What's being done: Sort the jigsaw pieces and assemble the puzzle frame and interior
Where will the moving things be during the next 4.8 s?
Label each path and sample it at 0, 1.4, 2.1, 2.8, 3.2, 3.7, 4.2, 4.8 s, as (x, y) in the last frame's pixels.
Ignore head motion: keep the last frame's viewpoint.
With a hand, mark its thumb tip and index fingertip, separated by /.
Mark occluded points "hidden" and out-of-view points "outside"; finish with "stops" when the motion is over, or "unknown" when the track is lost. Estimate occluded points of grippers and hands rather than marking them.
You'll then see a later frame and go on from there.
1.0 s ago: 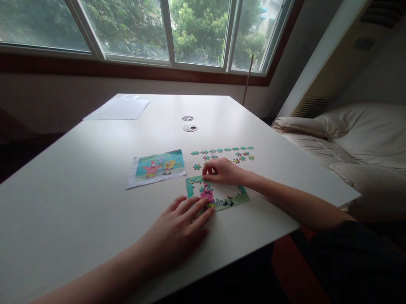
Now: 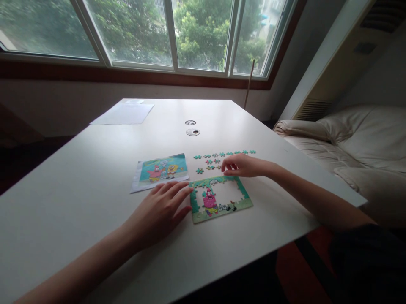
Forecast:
pink and teal jigsaw piece: (242, 159) (242, 159) (240, 160) (201, 193) (200, 194) (202, 197) stops
left hand: (188, 205)/(194, 191) (187, 206)/(197, 194) (187, 206)/(196, 195) (187, 205)/(196, 197) (188, 205)/(196, 196) (188, 205)/(197, 198) stops
right hand: (226, 174)/(224, 174) (242, 158)/(243, 157) (237, 160)/(240, 157) (204, 193)/(202, 190) (203, 194)/(200, 193) (207, 196)/(204, 196) (209, 197)/(205, 198) (211, 198)/(209, 198)

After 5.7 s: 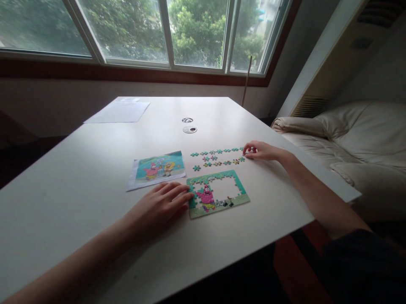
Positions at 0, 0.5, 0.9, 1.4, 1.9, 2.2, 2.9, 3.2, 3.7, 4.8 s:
pink and turquoise jigsaw piece: (246, 155) (245, 154) (241, 152) (214, 188) (211, 188) (212, 190) stops
left hand: (186, 204)/(195, 197) (186, 204)/(195, 197) (186, 204)/(195, 197) (186, 204)/(195, 197) (186, 204)/(195, 197) (186, 205)/(195, 198) (186, 204)/(194, 198) (186, 204)/(194, 197) (186, 205)/(195, 197) (186, 213)/(195, 210)
right hand: (246, 157)/(244, 154) (246, 157)/(244, 154) (242, 152)/(241, 151) (217, 187)/(211, 187) (213, 192)/(209, 188) (214, 196)/(214, 188) (215, 196)/(212, 191) (216, 195)/(215, 192) (214, 193)/(214, 191) (217, 193)/(216, 189)

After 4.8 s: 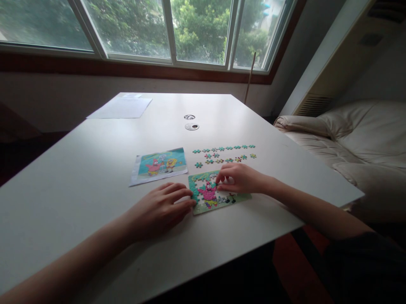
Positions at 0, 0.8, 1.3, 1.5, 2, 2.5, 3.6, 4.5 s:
teal jigsaw piece with pink marking: (208, 155) (208, 155) (208, 155) (208, 155) (208, 155) (207, 155) (209, 172) (196, 183)
left hand: (188, 209)/(196, 206) (188, 211)/(198, 209) (188, 211)/(197, 210) (188, 211)/(197, 210) (187, 212)/(196, 210) (187, 212)/(196, 210) (187, 212)/(196, 210) (198, 192)/(195, 196)
right hand: (219, 189)/(218, 186) (219, 190)/(219, 186) (219, 190)/(219, 186) (219, 190)/(219, 187) (212, 156)/(212, 155) (210, 159)/(209, 154) (210, 172)/(208, 170) (199, 188)/(195, 181)

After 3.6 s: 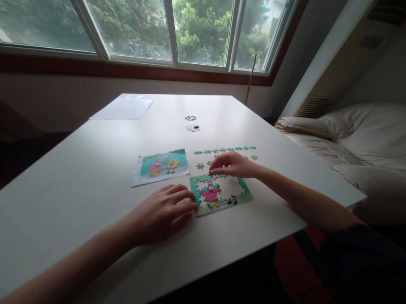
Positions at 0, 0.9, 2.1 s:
teal jigsaw piece with pink marking: (211, 173) (199, 184) (198, 186)
left hand: (189, 213)/(198, 211) (200, 193)/(197, 197) (198, 189)/(195, 194)
right hand: (212, 173)/(210, 171) (201, 189)/(197, 182) (198, 192)/(201, 189)

